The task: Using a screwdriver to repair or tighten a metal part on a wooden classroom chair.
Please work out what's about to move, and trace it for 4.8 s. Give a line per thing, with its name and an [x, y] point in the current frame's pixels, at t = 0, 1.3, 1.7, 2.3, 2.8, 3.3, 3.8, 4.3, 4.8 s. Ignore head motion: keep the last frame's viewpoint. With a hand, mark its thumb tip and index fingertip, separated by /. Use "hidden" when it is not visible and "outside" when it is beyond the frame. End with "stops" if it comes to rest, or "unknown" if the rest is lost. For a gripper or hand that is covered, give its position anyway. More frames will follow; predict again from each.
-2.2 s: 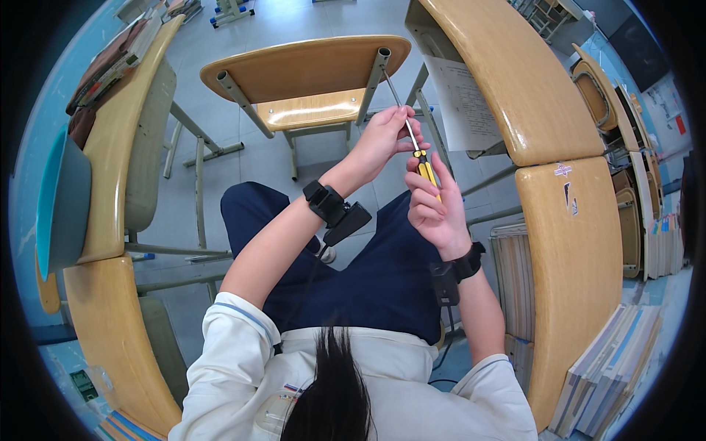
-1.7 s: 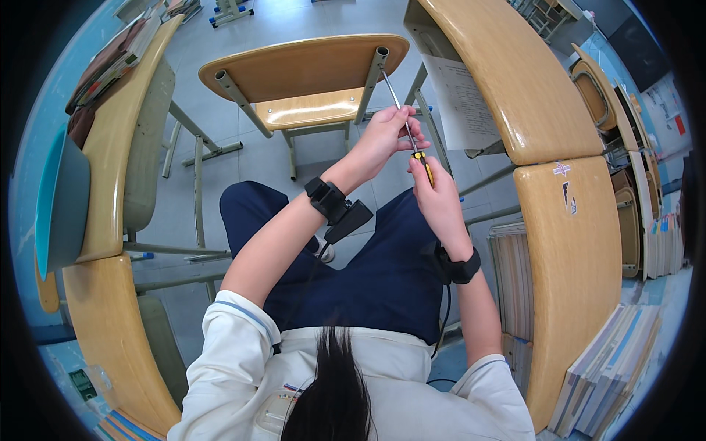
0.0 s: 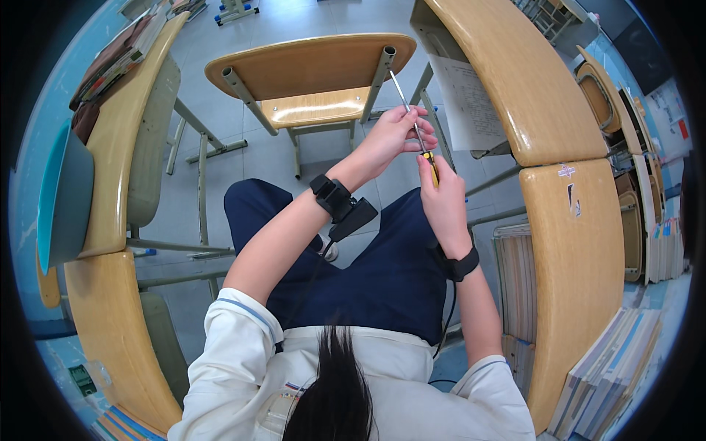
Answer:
right hand: [424, 155]/[428, 167] [422, 157]/[413, 165] [430, 159]/[412, 167] [433, 155]/[409, 163] [434, 156]/[417, 161] [437, 156]/[417, 162] [433, 157]/[410, 164] [424, 160]/[411, 165] [425, 159]/[429, 160]

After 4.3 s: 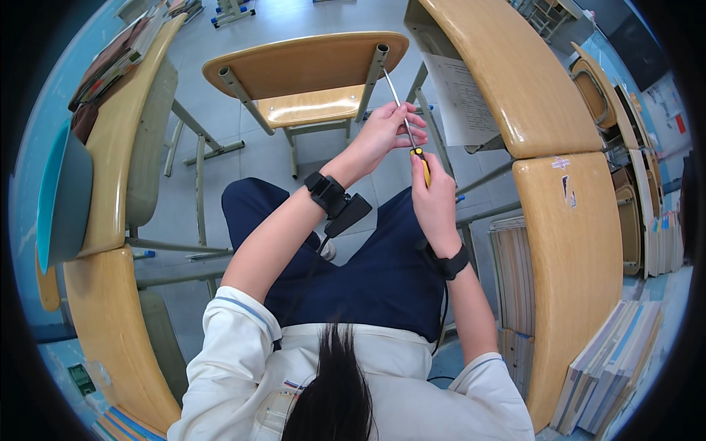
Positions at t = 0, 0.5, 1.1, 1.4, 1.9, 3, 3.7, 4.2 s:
right hand: [418, 155]/[406, 161] [419, 154]/[423, 155] [423, 153]/[409, 162] [431, 149]/[408, 155] [419, 153]/[402, 159] [418, 151]/[406, 166] [428, 149]/[410, 162] [421, 151]/[405, 163]

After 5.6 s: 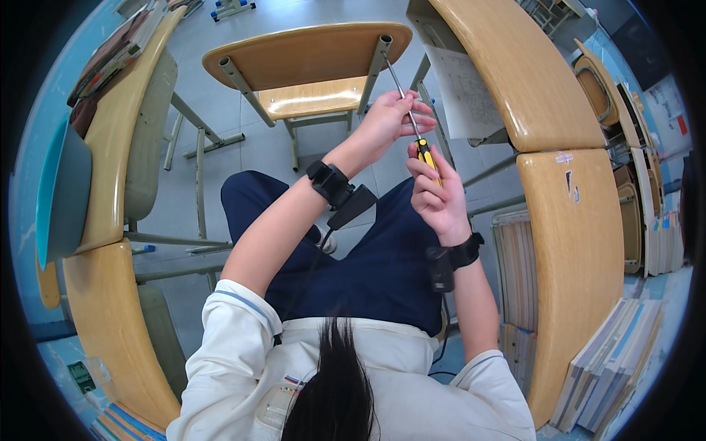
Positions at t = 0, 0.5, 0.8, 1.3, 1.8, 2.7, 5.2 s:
yellow and black screwdriver: [417, 132] [416, 134] [418, 128] [416, 135] [429, 161] [451, 176] [388, 138]
small dark screw: [385, 57] [386, 58] [387, 58] [386, 59] [436, 61] [515, 76] [527, 86]
left hand: [410, 92]/[418, 95] [407, 90]/[417, 98] [409, 92]/[420, 99] [406, 90]/[417, 99] [383, 48]/[394, 59] [505, 78]/[499, 71] [290, 16]/[283, 34]
right hand: [431, 145]/[407, 150] [432, 142]/[406, 148] [426, 148]/[409, 154] [432, 143]/[406, 150] [442, 173]/[422, 182] [461, 185]/[439, 188] [396, 151]/[382, 159]

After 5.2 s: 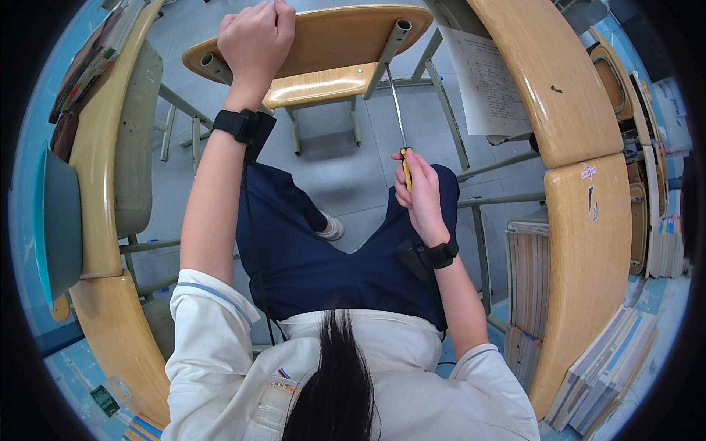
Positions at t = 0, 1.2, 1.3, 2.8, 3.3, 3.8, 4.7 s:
yellow and black screwdriver: [402, 135] [417, 116] [424, 106] hidden hidden hidden [403, 146]
wooden chair with metal frame: [314, 67] [322, 67] [327, 65] [311, 85] stops
left hand: outside/[276, 19] [210, 29]/[214, 41] [219, 28]/[224, 42] [157, 71]/[176, 85] stops
right hand: [411, 150]/[394, 157] [417, 121]/[418, 145] [418, 116]/[424, 141] unknown

